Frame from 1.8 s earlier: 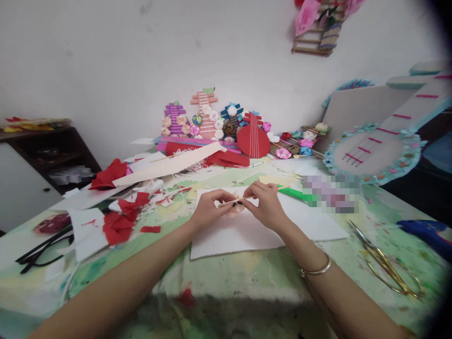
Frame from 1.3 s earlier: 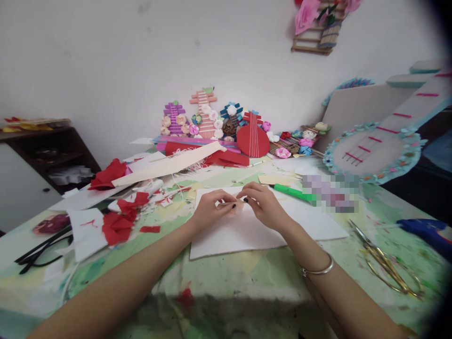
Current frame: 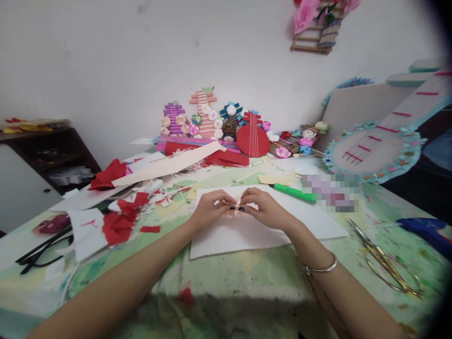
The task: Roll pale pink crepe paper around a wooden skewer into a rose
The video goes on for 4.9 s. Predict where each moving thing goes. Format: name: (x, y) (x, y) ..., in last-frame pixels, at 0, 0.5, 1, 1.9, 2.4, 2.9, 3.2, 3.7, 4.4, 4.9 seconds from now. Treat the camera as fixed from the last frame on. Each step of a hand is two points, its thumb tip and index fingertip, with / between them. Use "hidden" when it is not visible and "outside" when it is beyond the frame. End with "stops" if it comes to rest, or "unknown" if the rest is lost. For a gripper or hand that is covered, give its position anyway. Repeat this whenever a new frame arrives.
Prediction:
pale pink crepe paper rose: (237, 212) (237, 214) (237, 217) (237, 209) (242, 216) (245, 216) (238, 210) (238, 215) stops
wooden skewer: hidden hidden hidden (249, 215) (267, 241) (273, 243) (266, 228) (243, 209) (243, 208) (253, 207)
left hand: (235, 205)/(236, 206) (235, 209)/(237, 208) (233, 211)/(238, 212) (231, 207)/(236, 212) (239, 211)/(241, 216) (240, 210)/(241, 214) (233, 208)/(236, 211) (236, 211)/(236, 210) stops
right hand: (242, 207)/(240, 211) (243, 208)/(242, 213) (243, 210)/(243, 215) (242, 206)/(237, 204) (245, 207)/(241, 208) (243, 205)/(244, 202) (245, 209)/(247, 208) (253, 208)/(245, 212) (255, 209)/(243, 211) (251, 206)/(243, 210)

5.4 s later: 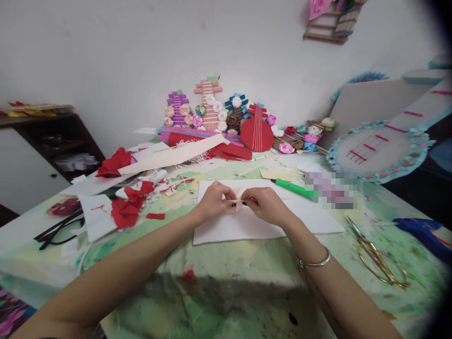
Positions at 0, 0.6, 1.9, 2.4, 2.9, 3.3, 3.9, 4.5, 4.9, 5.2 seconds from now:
pale pink crepe paper rose: (237, 204) (236, 199) (237, 194) (240, 196) (233, 192) (234, 195) (235, 194) (236, 193) stops
wooden skewer: (256, 200) (258, 204) (258, 200) (255, 198) (254, 186) (257, 195) (258, 194) (260, 192) stops
left hand: (237, 203)/(236, 203) (235, 204)/(237, 202) (233, 199)/(239, 200) (232, 198)/(236, 199) (229, 194)/(230, 193) (227, 193)/(229, 193) (229, 194)/(231, 194) (230, 195)/(231, 195) (232, 196)/(231, 196) (232, 199)/(232, 198)
right hand: (248, 200)/(242, 204) (243, 202)/(241, 205) (244, 200)/(246, 204) (247, 197)/(243, 192) (261, 185)/(261, 183) (263, 196)/(264, 192) (270, 193)/(271, 194) (275, 189)/(276, 188) (277, 186)/(279, 187) (279, 185)/(281, 189)

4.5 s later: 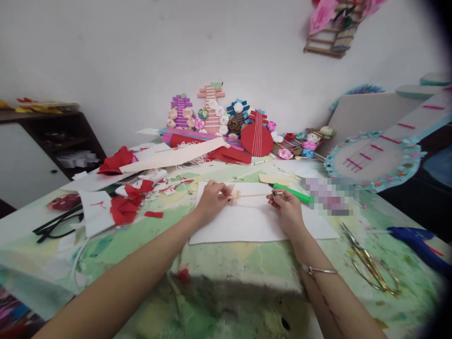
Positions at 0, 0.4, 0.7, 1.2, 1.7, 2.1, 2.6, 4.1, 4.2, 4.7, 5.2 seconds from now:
pale pink crepe paper rose: (234, 196) (235, 196) (236, 197) (236, 198) (236, 198) (236, 198) (238, 201) (240, 207) (240, 209) (238, 206) (235, 202)
wooden skewer: (257, 195) (258, 193) (259, 194) (259, 194) (259, 194) (260, 193) (292, 202) (251, 188) (250, 188) (248, 190) (244, 188)
left hand: (228, 198)/(228, 197) (230, 199)/(229, 198) (230, 201)/(229, 200) (230, 201)/(229, 200) (231, 201)/(228, 200) (229, 199)/(229, 199) (234, 200)/(232, 200) (236, 204)/(236, 204) (235, 205)/(236, 204) (233, 203)/(237, 204) (235, 193)/(235, 191)
right hand: (272, 193)/(273, 192) (274, 190)/(276, 191) (276, 189)/(278, 193) (276, 189)/(279, 193) (275, 189)/(278, 192) (279, 188)/(284, 193) (300, 172)/(300, 178) (241, 194)/(241, 190) (241, 194)/(242, 191) (241, 190)/(241, 185) (238, 189)/(240, 186)

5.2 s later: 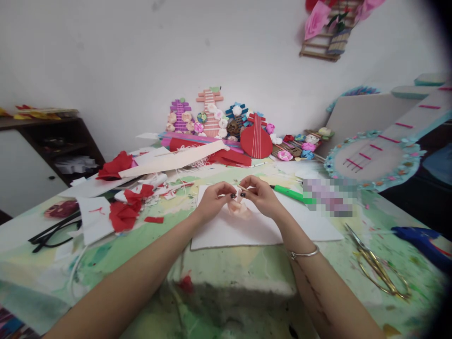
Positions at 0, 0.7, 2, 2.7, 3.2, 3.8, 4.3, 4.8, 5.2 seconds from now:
wooden skewer: (246, 190) (245, 192) (248, 196) (248, 196) (278, 181) (261, 176) (255, 173) (238, 193) (240, 192)
left hand: (236, 196)/(237, 194) (243, 202)/(236, 201) (240, 199)/(232, 196) (241, 202)/(236, 202) (236, 197)/(235, 199) stops
right hand: (240, 192)/(241, 188) (238, 193)/(240, 192) (241, 199)/(242, 198) (242, 201)/(243, 201) (267, 174)/(264, 168) (261, 177)/(265, 175) (254, 180)/(247, 182) (246, 194)/(238, 196) (245, 193)/(232, 190)

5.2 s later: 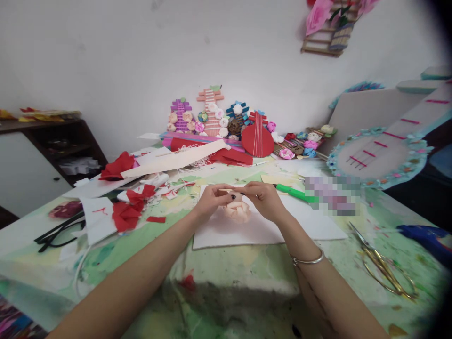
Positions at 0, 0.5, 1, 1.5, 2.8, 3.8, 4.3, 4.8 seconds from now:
wooden skewer: (242, 191) (247, 191) (251, 190) (254, 192) (253, 192) (251, 190) stops
left hand: (237, 197)/(237, 191) (237, 193)/(237, 190) (237, 194)/(237, 192) (239, 195)/(239, 193) (240, 196)/(240, 196) (239, 195)/(240, 200) (239, 195)/(240, 195) (237, 199)/(241, 198)
right hand: (247, 192)/(233, 190) (247, 192)/(234, 188) (246, 193)/(241, 194) (244, 191)/(243, 196) (243, 191)/(246, 197) (241, 191)/(248, 193) (248, 193)/(244, 192) (246, 194)/(243, 197)

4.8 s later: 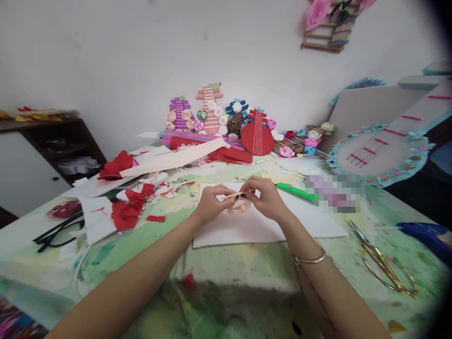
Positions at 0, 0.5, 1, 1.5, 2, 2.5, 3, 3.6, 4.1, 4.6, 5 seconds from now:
wooden skewer: (249, 191) (247, 193) (246, 193) (246, 193) (250, 195) (249, 193) (247, 193) (247, 192) (247, 192) (248, 190) (247, 177)

